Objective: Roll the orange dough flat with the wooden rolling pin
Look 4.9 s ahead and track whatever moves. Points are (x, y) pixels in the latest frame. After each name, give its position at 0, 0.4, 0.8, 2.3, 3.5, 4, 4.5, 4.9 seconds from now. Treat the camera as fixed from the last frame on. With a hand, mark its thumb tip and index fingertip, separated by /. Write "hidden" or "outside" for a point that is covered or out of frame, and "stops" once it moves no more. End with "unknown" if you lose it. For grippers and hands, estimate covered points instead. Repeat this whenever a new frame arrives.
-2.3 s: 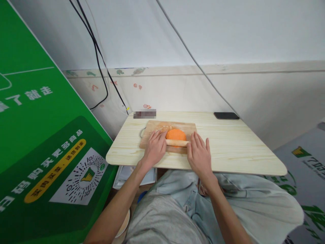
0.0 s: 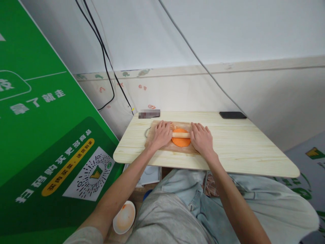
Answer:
wooden rolling pin: (181, 135) (181, 138) (182, 141) (181, 128) stops
left hand: (169, 129)/(171, 123) (170, 132)/(171, 125) (172, 138)/(172, 131) (171, 117)/(171, 118) (172, 114)/(171, 115) (171, 115)/(171, 116) stops
right hand: (193, 130)/(192, 122) (192, 134)/(191, 129) (193, 141)/(190, 132) (190, 121)/(191, 120) stops

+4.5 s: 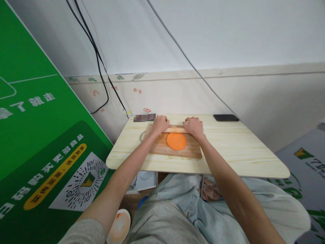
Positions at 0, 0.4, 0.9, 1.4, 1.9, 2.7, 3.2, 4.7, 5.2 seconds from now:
wooden rolling pin: (176, 130) (176, 130) (176, 131) (177, 132) (177, 132) (179, 136) (180, 139) (177, 133) (177, 136)
left hand: (166, 119)/(166, 121) (166, 120)/(166, 122) (166, 121)/(166, 123) (167, 121)/(166, 124) (167, 123)/(167, 126) (169, 129)/(169, 128) (170, 134)/(170, 130) (165, 126)/(168, 122) (165, 130)/(167, 129)
right hand: (185, 121)/(186, 121) (185, 122)/(186, 122) (184, 122)/(186, 122) (185, 123)/(186, 123) (186, 125)/(185, 125) (188, 130)/(187, 124) (190, 135)/(190, 128) (187, 126)/(186, 123) (188, 131)/(187, 126)

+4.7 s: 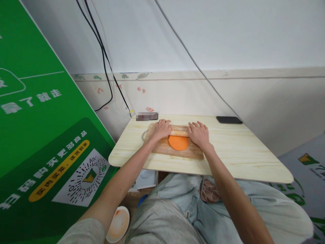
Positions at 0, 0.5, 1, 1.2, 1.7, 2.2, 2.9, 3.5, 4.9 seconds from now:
wooden rolling pin: (179, 134) (179, 136) (179, 139) (179, 141) (179, 145) (179, 146) (180, 145) (180, 149) (179, 141)
left hand: (168, 126)/(170, 122) (167, 130)/(170, 129) (167, 134)/(171, 130) (167, 137)/(172, 132) (166, 142)/(173, 136) (166, 146)/(173, 140) (170, 144)/(173, 138) (169, 150)/(174, 144) (178, 149)/(173, 129)
right hand: (190, 127)/(189, 124) (191, 132)/(190, 127) (192, 138)/(189, 132) (192, 142)/(189, 134) (192, 150)/(189, 138) (194, 154)/(189, 140) (193, 149)/(188, 141) (192, 160)/(189, 147) (183, 146)/(186, 135)

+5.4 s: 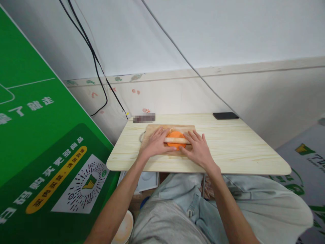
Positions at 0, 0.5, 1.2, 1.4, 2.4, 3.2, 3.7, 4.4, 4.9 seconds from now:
left hand: (176, 149)/(171, 130) (175, 149)/(171, 130) (178, 149)/(171, 129) (178, 150)/(173, 130) (177, 149)/(172, 130) (179, 150)/(173, 132) (177, 152)/(180, 131) (177, 151)/(181, 129) (178, 151)/(184, 135)
right hand: (181, 146)/(183, 134) (181, 145)/(183, 134) (184, 145)/(182, 135) (184, 146)/(183, 135) (180, 147)/(182, 135) (180, 147)/(182, 136) (185, 144)/(184, 134) (189, 141)/(187, 136) (190, 141)/(187, 136)

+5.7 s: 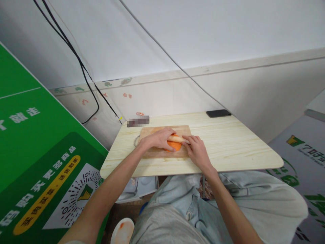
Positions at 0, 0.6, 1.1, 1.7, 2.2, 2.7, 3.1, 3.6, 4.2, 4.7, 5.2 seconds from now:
left hand: (174, 150)/(176, 136) (175, 151)/(175, 134) (175, 151)/(175, 135) (178, 149)/(178, 134) (177, 148)/(177, 136) (172, 151)/(172, 132) (172, 150)/(173, 134) (169, 151)/(169, 133) (164, 150)/(173, 129) (167, 141)/(170, 127) (157, 133)/(162, 122)
right hand: (184, 142)/(180, 137) (183, 142)/(180, 137) (183, 141)/(181, 137) (183, 142)/(181, 137) (184, 142)/(181, 137) (184, 142)/(181, 137) (184, 142)/(180, 137) (184, 142)/(181, 137) (184, 141)/(181, 137) (184, 142)/(180, 137) (180, 132)/(178, 128)

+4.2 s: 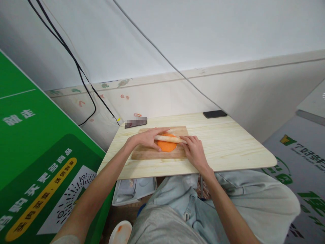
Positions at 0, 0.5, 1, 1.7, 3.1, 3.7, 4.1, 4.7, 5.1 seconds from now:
wooden rolling pin: (169, 139) (169, 141) (167, 139) (167, 132) (167, 140) (167, 135) (168, 136) (168, 138) (169, 139)
left hand: (161, 151)/(170, 130) (164, 142)/(167, 128) (155, 134)/(159, 123) (155, 123)/(159, 122) (158, 134)/(161, 132) (160, 128)/(161, 124) (166, 136)/(167, 131) (165, 152)/(173, 129) (166, 153)/(174, 129)
right hand: (181, 142)/(178, 137) (180, 143)/(177, 138) (177, 133)/(175, 129) (175, 125)/(176, 123) (176, 136)/(176, 130) (174, 128)/(174, 127) (175, 128)/(177, 133) stops

